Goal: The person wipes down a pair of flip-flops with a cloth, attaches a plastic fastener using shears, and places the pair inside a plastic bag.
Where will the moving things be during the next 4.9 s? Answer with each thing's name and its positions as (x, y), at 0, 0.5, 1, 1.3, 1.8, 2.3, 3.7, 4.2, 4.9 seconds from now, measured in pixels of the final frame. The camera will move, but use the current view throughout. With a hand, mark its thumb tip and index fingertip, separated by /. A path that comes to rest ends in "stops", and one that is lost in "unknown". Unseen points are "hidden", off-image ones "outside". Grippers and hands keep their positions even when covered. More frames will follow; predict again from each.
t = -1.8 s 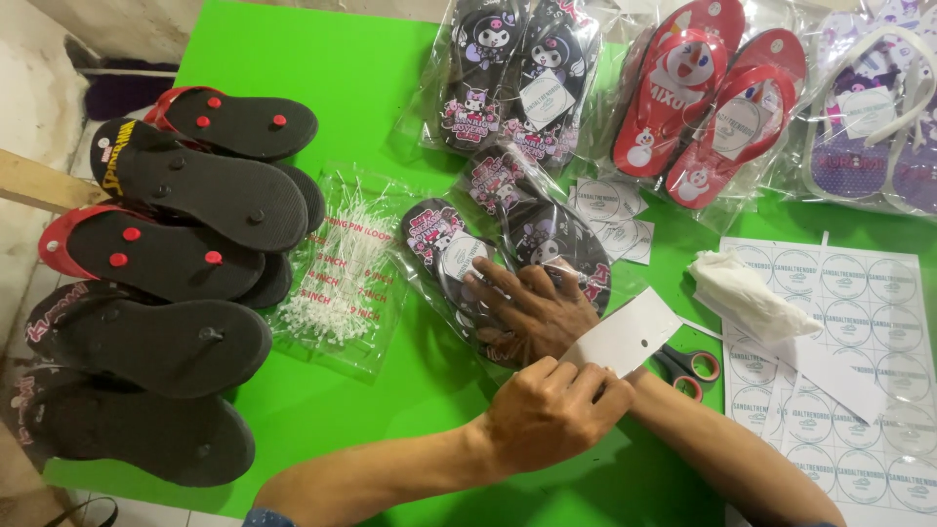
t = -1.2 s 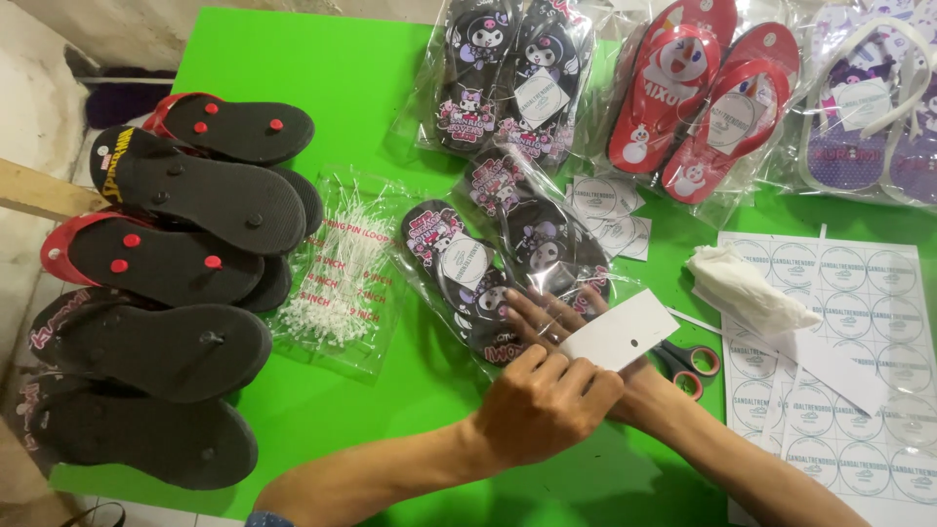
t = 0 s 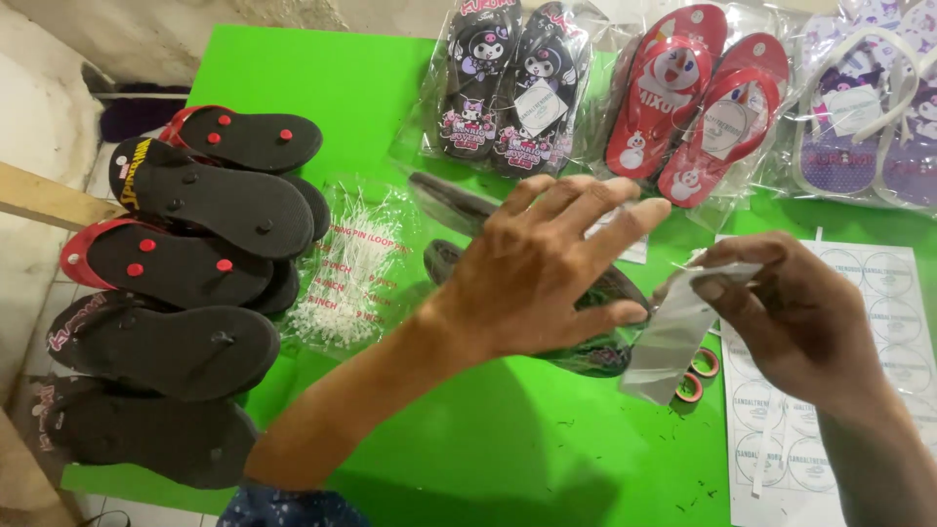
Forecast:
bagged pair of black Kuromi flip-flops: (564, 293) (564, 286) (516, 320) (503, 330) (496, 336) stops
crumpled white cloth: (731, 285) (731, 285) (731, 285) (731, 285) (671, 257) (445, 223) (505, 269) (592, 386) (508, 458)
left hand: (650, 314)/(649, 224) (552, 204)/(533, 210) (499, 236)/(477, 218) (476, 254)/(421, 202) (529, 302)/(514, 259) (530, 308)/(466, 238) (518, 281)/(472, 245) (514, 287)/(467, 233) (511, 268)/(468, 215)
right hand: (706, 291)/(704, 265) (713, 255)/(684, 229) (613, 233)/(623, 184) (679, 237)/(691, 220) (726, 280)/(708, 246) (490, 234)/(476, 226) (578, 263)/(556, 259) (644, 384)/(608, 378) (548, 471)/(516, 455)

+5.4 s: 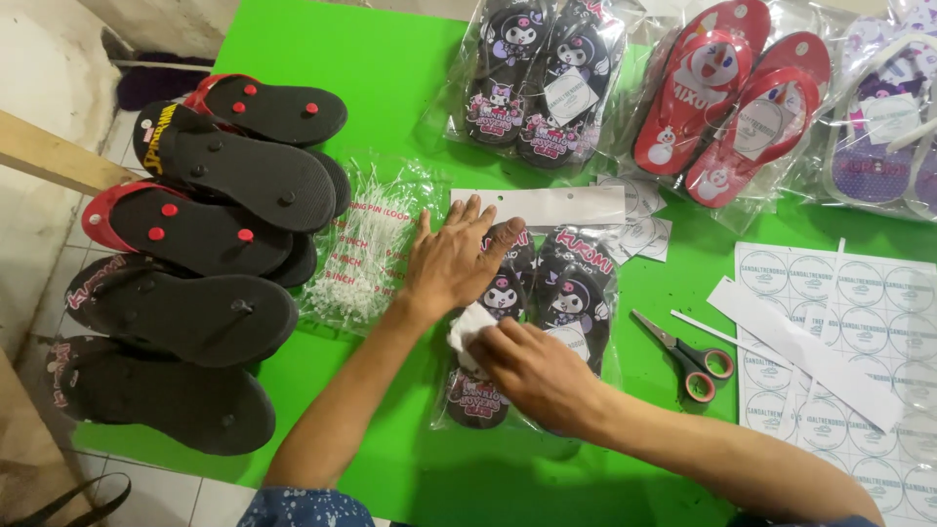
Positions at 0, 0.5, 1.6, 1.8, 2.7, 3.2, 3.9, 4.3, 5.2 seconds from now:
bagged pair of black Kuromi flip-flops: (530, 310) (530, 310) (530, 310) (530, 310) (530, 310) (530, 310) (530, 310) (530, 310) (541, 329)
crumpled white cloth: (471, 334) (519, 253) (582, 227) (642, 226) (475, 207) (638, 226) (623, 387) (550, 365) (629, 291)
left hand: (521, 224)/(493, 210) (531, 333)/(522, 298) (559, 405)/(555, 330) (566, 429)/(561, 353) (538, 315)/(491, 248) (535, 320)/(494, 244) (541, 319)/(519, 239) (539, 320)/(516, 239) (470, 295)/(437, 254)
right hand: (491, 362)/(477, 353) (544, 278)/(518, 261) (601, 250)/(575, 240) (653, 245)/(638, 227) (503, 208)/(490, 202) (661, 239)/(642, 240) (633, 394)/(616, 392) (564, 408)/(546, 386) (617, 260)/(614, 256)

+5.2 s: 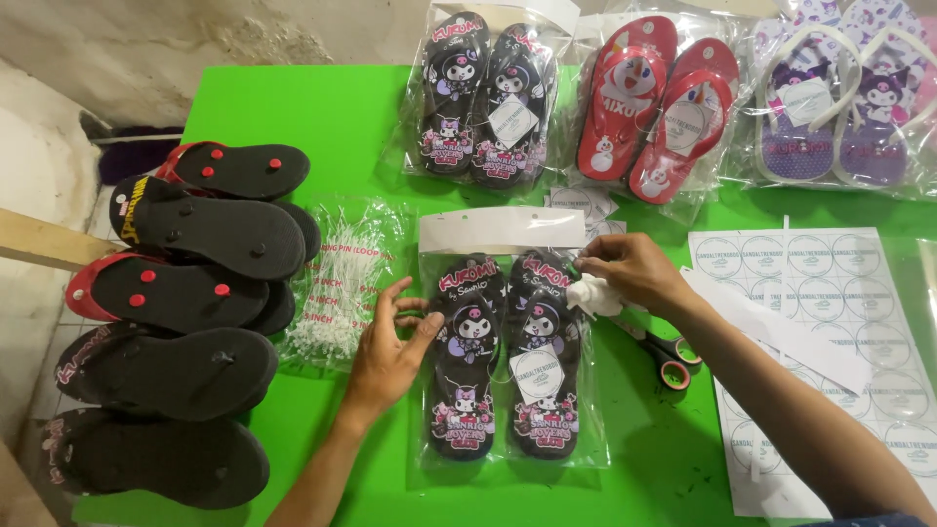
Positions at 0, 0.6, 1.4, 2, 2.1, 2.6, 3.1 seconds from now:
bagged pair of black Kuromi flip-flops: (507, 341) (528, 262) (491, 78) (490, 80) (495, 80) (488, 85) (488, 85)
crumpled white cloth: (594, 294) (643, 244) hidden hidden hidden (531, 246) (646, 374)
left hand: (440, 319)/(408, 283) (485, 323)/(480, 285) (450, 87)/(412, 57) (470, 95)/(446, 65) (473, 93)/(448, 64) (447, 151)/(426, 114) (108, 405)/(35, 409)
right hand: (579, 267)/(577, 264) (637, 189)/(630, 182) (537, 201)/(558, 119) (512, 187)/(523, 148) (513, 190)/(522, 153) (513, 251)/(515, 218) (649, 366)/(634, 331)

